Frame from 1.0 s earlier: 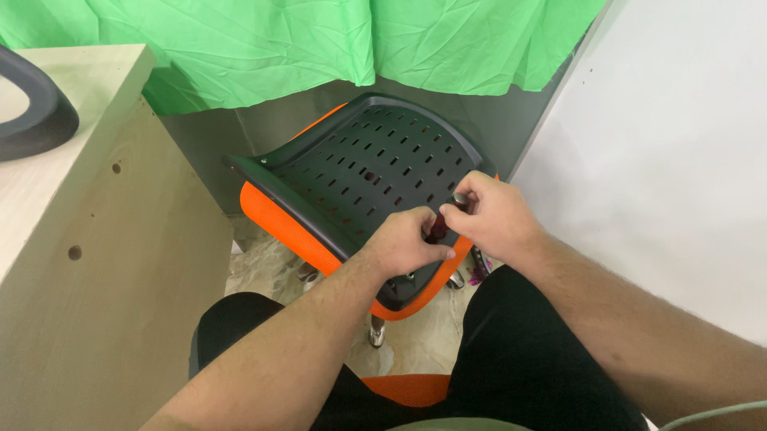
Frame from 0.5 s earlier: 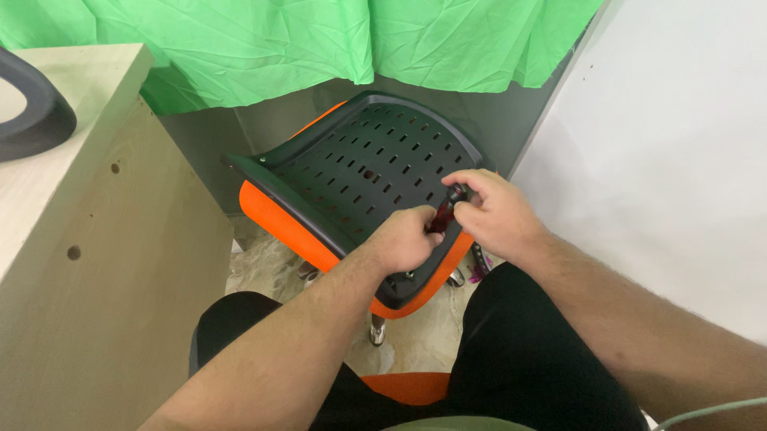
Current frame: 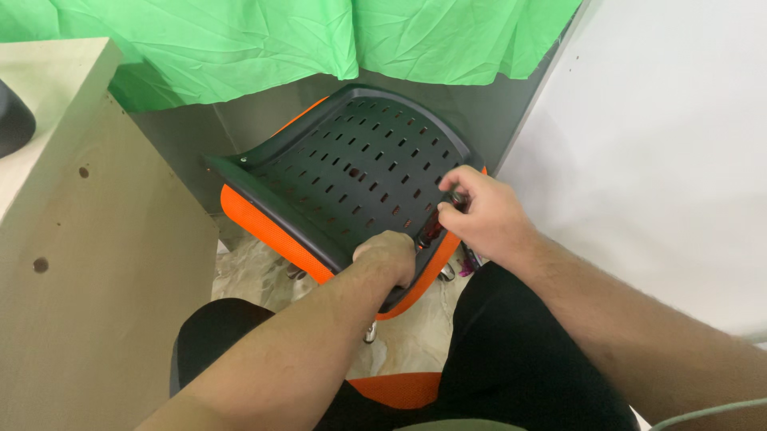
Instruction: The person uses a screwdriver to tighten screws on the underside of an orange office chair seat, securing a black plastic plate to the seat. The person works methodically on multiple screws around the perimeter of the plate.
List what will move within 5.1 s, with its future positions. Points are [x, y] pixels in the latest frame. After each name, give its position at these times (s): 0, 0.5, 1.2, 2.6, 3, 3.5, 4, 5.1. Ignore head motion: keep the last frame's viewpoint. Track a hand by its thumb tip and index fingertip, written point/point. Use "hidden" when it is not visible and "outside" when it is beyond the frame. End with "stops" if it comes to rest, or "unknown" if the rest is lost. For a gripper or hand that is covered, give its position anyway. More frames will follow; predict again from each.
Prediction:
left hand: [394, 278]/[400, 266] [395, 269]/[403, 262] [395, 270]/[401, 261] [422, 290]/[397, 264] [438, 294]/[400, 266] [417, 296]/[394, 270] [394, 279]/[404, 265] [408, 270]/[396, 261]
right hand: [441, 210]/[445, 193] [441, 215]/[454, 213] [453, 211]/[438, 200] [446, 211]/[441, 190] [445, 213]/[442, 202] [443, 215]/[433, 195] [439, 211]/[442, 189] [440, 213]/[424, 185]

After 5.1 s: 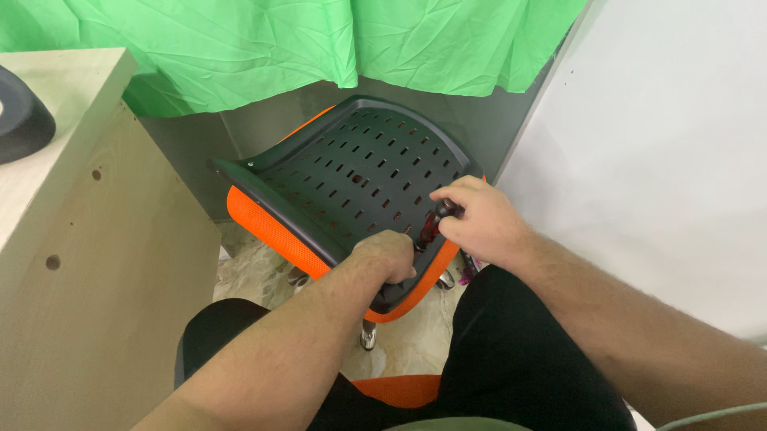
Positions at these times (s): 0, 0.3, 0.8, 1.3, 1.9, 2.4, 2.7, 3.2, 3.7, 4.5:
left hand: [410, 276]/[398, 267] [408, 277]/[401, 266] [439, 260]/[425, 231] [436, 248]/[425, 231] [425, 243]/[432, 218] [424, 239]/[420, 214] [424, 241]/[419, 214] [422, 227]/[423, 202] [431, 244]/[421, 208] [431, 242]/[431, 222]
right hand: [441, 218]/[426, 191] [441, 222]/[447, 217] [440, 218]/[466, 221] [439, 215]/[453, 206] [439, 207]/[438, 200] [435, 203]/[446, 200] [434, 209]/[451, 202] [433, 212]/[428, 191] [427, 207]/[440, 199] [433, 192]/[455, 213]

